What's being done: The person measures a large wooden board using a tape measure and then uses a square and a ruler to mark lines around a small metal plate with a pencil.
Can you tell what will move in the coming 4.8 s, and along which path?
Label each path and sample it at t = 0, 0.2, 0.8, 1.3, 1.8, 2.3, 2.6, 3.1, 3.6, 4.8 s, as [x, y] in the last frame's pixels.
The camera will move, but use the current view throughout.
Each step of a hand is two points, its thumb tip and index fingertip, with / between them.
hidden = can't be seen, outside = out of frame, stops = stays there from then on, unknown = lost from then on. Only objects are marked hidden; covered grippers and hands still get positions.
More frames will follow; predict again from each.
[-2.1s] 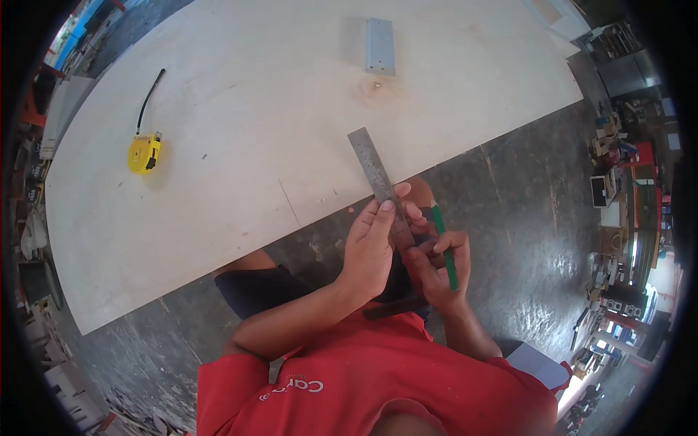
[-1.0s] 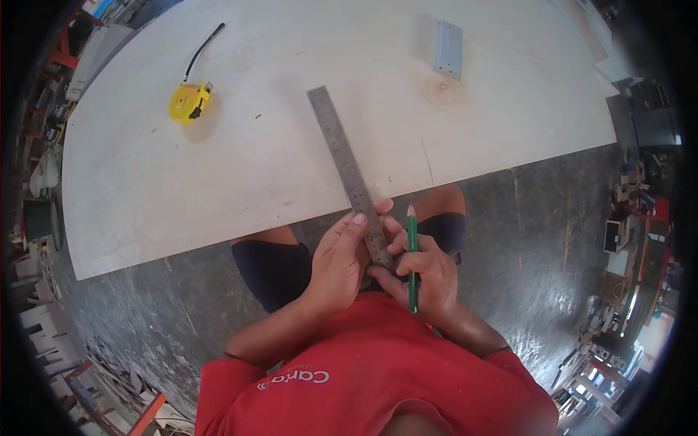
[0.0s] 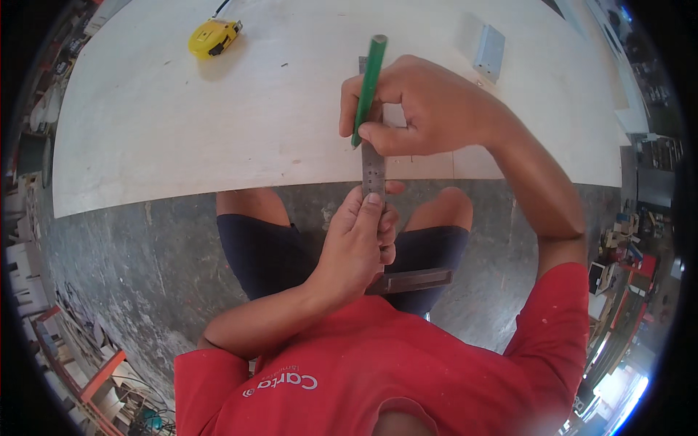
steel try square with dark handle: [373, 174] [376, 173] [377, 184] [380, 189] [379, 190] [377, 192] [377, 191] [377, 191] [377, 192] [372, 184]
green carpenter's pencil: [368, 93] [369, 85] [373, 99] [375, 103] [372, 104] [370, 104] [370, 102] [371, 101] [371, 102] [502, 35]
right hand: [372, 132]/[364, 129] [372, 128]/[366, 127] [371, 149]/[367, 141] [375, 156]/[374, 149] [376, 153]/[370, 150] [374, 155]/[369, 150] [372, 158]/[372, 149] [374, 152]/[367, 146] [374, 155]/[367, 149] [387, 44]/[364, 41]

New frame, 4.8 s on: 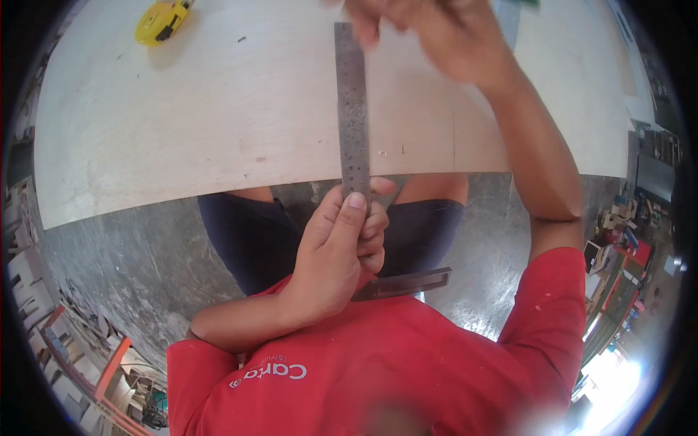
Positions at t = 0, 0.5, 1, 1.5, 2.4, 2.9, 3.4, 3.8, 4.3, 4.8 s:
steel try square with dark handle: [356, 169] [209, 139] [170, 119] [175, 123] [170, 122] [166, 123] [164, 123] [163, 122] [212, 138] [277, 161]
green carpenter's pencil: [526, 2] [509, 13] [436, 127] [448, 145] [438, 138] [433, 136] [429, 135] [427, 136] [427, 139] [479, 58]
small grey metal plate: [509, 22] [495, 30] [403, 125] [420, 135] [408, 130] [402, 128] [398, 128] [397, 127] [398, 129] [447, 33]
left hand: [359, 190]/[386, 187] [208, 187]/[251, 178] [169, 148]/[201, 138] [172, 151]/[204, 142] [170, 151]/[197, 141] [166, 153]/[195, 141] stops
right hand: [367, 4]/[337, 1] [493, 11]/[507, 9] [420, 152]/[411, 128] [431, 165]/[411, 144] [429, 156]/[404, 136] [422, 159]/[404, 135] [418, 156]/[401, 136] [416, 152]/[400, 137] [417, 157]/[398, 142] [455, 62]/[451, 40]

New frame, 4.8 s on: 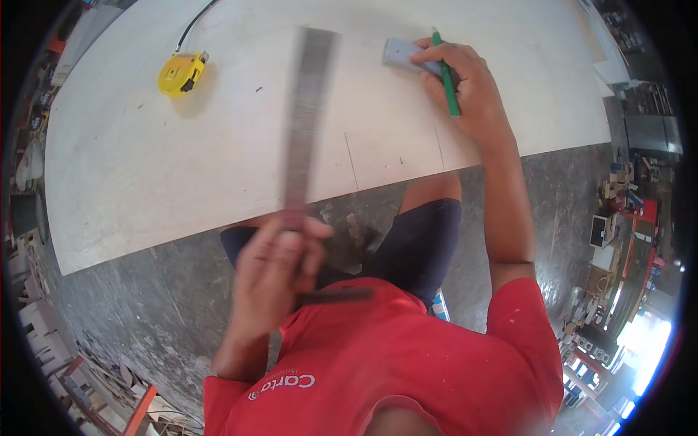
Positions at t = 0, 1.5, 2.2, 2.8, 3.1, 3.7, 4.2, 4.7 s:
steel try square with dark handle: [296, 191] [372, 181] [374, 187] stops
green carpenter's pencil: [446, 73] [480, 79] [389, 107] [394, 110] stops
small grey metal plate: [416, 58] [427, 58] [430, 66] stops
left hand: [293, 231]/[322, 229] [380, 199]/[400, 194] [381, 198]/[400, 196] [380, 201]/[401, 200] unknown
right hand: [427, 82]/[419, 64] [443, 67]/[441, 43] [380, 156]/[364, 154] [381, 162]/[369, 161] stops

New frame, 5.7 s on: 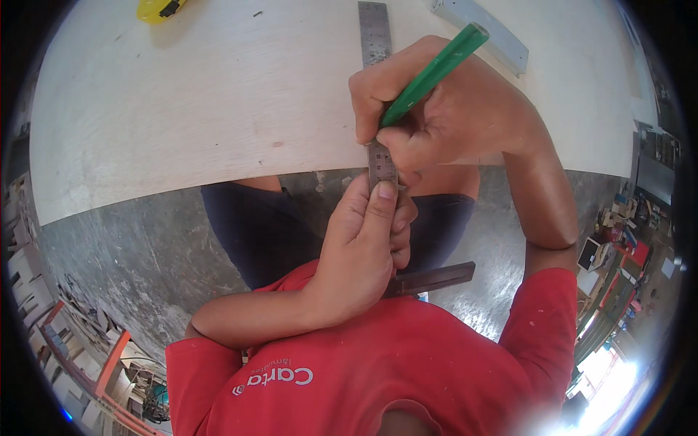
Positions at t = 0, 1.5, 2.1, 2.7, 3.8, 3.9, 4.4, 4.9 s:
steel try square with dark handle: [382, 163] [183, 113] [183, 115] [184, 116] [176, 120] [178, 118] [354, 147] [466, 146]
green carpenter's pencil: [430, 80] [478, 145] [482, 144] [484, 146] [472, 145] [468, 145] [518, 63] [555, 65]
small grey metal plate: [486, 31] [427, 127] [431, 124] [432, 128] [424, 129] [421, 128] [481, 29] hidden
left hand: [391, 177]/[413, 178] [182, 144]/[220, 128] [181, 148]/[220, 132] [180, 150]/[219, 133] [176, 149]/[212, 135] [175, 148]/[212, 134] [349, 195]/[378, 197] [468, 168]/[485, 169]
right hand: [400, 133]/[383, 133] [447, 158]/[436, 134] [448, 155]/[440, 131] [450, 157]/[442, 133] [445, 158]/[434, 135] [442, 160]/[433, 135] [492, 54]/[493, 36] [539, 33]/[550, 18]

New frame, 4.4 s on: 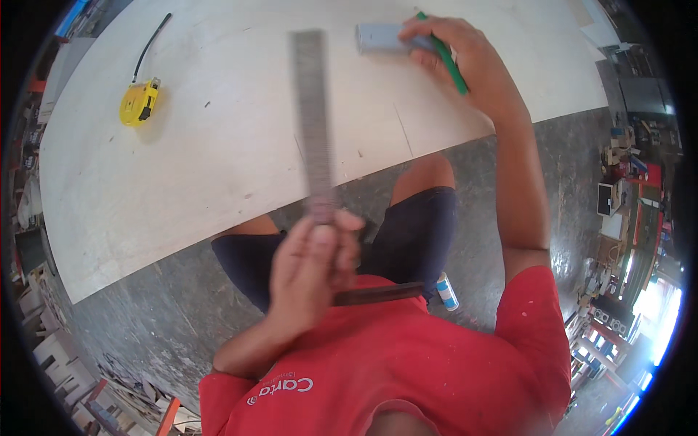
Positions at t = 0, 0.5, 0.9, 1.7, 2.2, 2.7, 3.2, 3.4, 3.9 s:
steel try square with dark handle: [318, 183] [424, 148] [422, 153] [426, 156] stops
green carpenter's pencil: [444, 52] [483, 36] [505, 66] [465, 99] [469, 106] stops
small grey metal plate: [396, 38] hidden hidden [473, 24] stops
left hand: [323, 224]/[353, 219] [431, 168]/[450, 162] [429, 169]/[447, 162] [433, 169]/[449, 168] [437, 168]/[448, 181] stops
right hand: [419, 55]/[412, 38] [457, 14]/outside [462, 17]/outside [436, 135]/[427, 124] [437, 145]/[429, 133] [435, 147]/[427, 133] [438, 145]/[429, 136] [436, 146]/[427, 135] [436, 142]/[434, 134]

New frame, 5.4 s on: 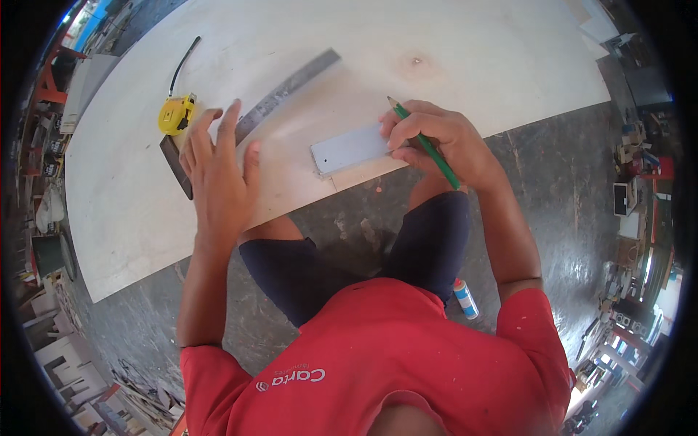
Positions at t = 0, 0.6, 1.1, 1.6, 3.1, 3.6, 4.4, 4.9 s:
green carpenter's pencil: [425, 143] [446, 135] [446, 135] [447, 135] [501, 135] [387, 214] [422, 195] [462, 178]
small grey metal plate: [352, 148] [368, 143] [370, 144] [370, 143] [380, 144] stops
left hand: [249, 140]/[242, 105] [325, 171]/[334, 147] [323, 172]/[332, 149] [326, 173]/[334, 149] [342, 152]/[380, 143] [357, 146]/[386, 139] [362, 156]/[391, 145] [352, 155]/[383, 142]
right hand: [398, 156]/[395, 141] [422, 147]/[413, 134] [420, 146]/[420, 135] [423, 146]/[420, 133] [504, 123]/[474, 100] [361, 210]/[370, 201] [397, 190]/[404, 181] [439, 167]/[443, 165]

